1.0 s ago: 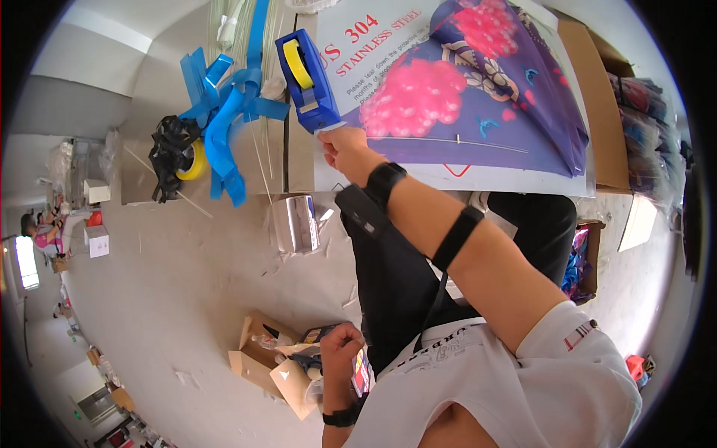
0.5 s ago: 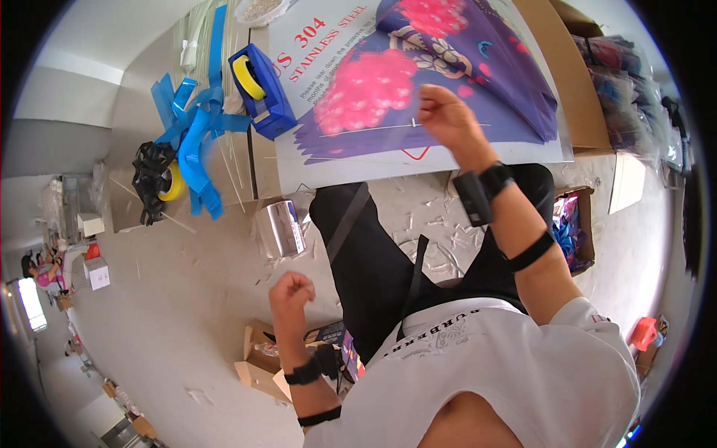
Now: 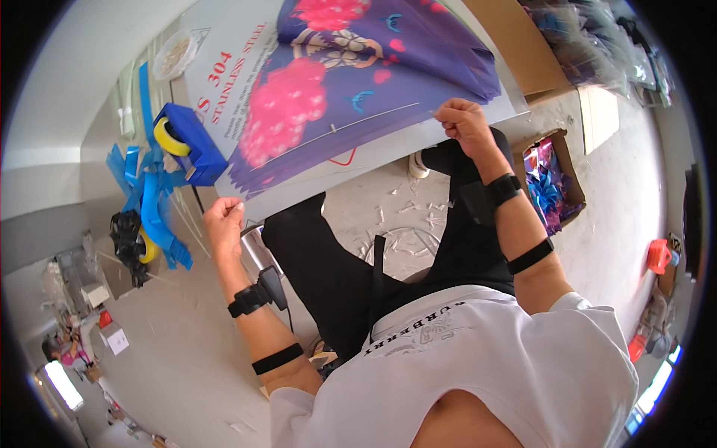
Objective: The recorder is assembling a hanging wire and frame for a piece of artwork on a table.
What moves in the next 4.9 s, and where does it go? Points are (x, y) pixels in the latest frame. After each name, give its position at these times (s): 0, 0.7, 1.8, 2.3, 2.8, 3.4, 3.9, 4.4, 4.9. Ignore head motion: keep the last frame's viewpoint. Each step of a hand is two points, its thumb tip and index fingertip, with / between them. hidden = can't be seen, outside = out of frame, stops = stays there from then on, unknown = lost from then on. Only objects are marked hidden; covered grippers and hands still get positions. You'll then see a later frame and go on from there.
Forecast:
left hand: (242, 205)/(241, 201) (246, 173)/(245, 172) (244, 173)/(242, 175) (245, 170)/(242, 169) (249, 170)/(246, 172) (250, 170)/(245, 172) (247, 172)/(242, 173) (251, 171)/(243, 176) (249, 176)/(243, 180)
right hand: (436, 113)/(442, 114) (424, 97)/(432, 99) (421, 103)/(429, 105) (421, 101)/(430, 104) (421, 101)/(429, 103) (421, 100)/(434, 103) (424, 102)/(436, 96) stops

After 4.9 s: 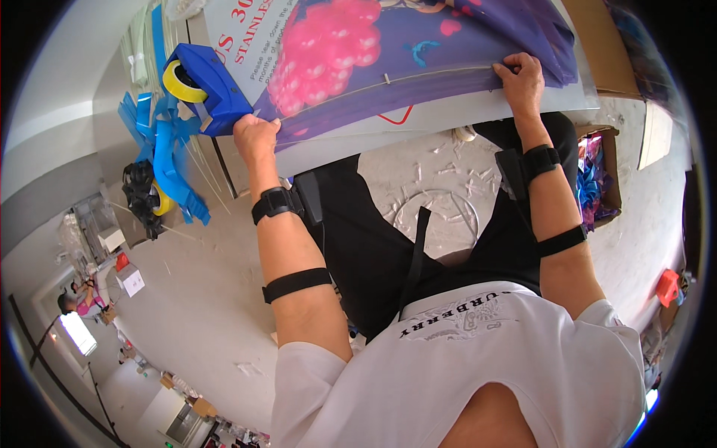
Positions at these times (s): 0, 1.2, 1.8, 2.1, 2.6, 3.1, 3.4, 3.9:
short strip of clear tape: hidden hidden hidden hidden hidden (206, 113) (205, 114) (214, 126)
left hand: (278, 122)/(270, 127) (316, 128)/(276, 118) (277, 120)/(271, 125) (275, 120)/(269, 124) (280, 125)/(273, 129) (203, 115)/(204, 116) (203, 121)/(201, 123) (214, 129)/(218, 132)
right hand: (496, 66)/(507, 62) (452, 100)/(470, 59) (454, 101)/(471, 59) unknown

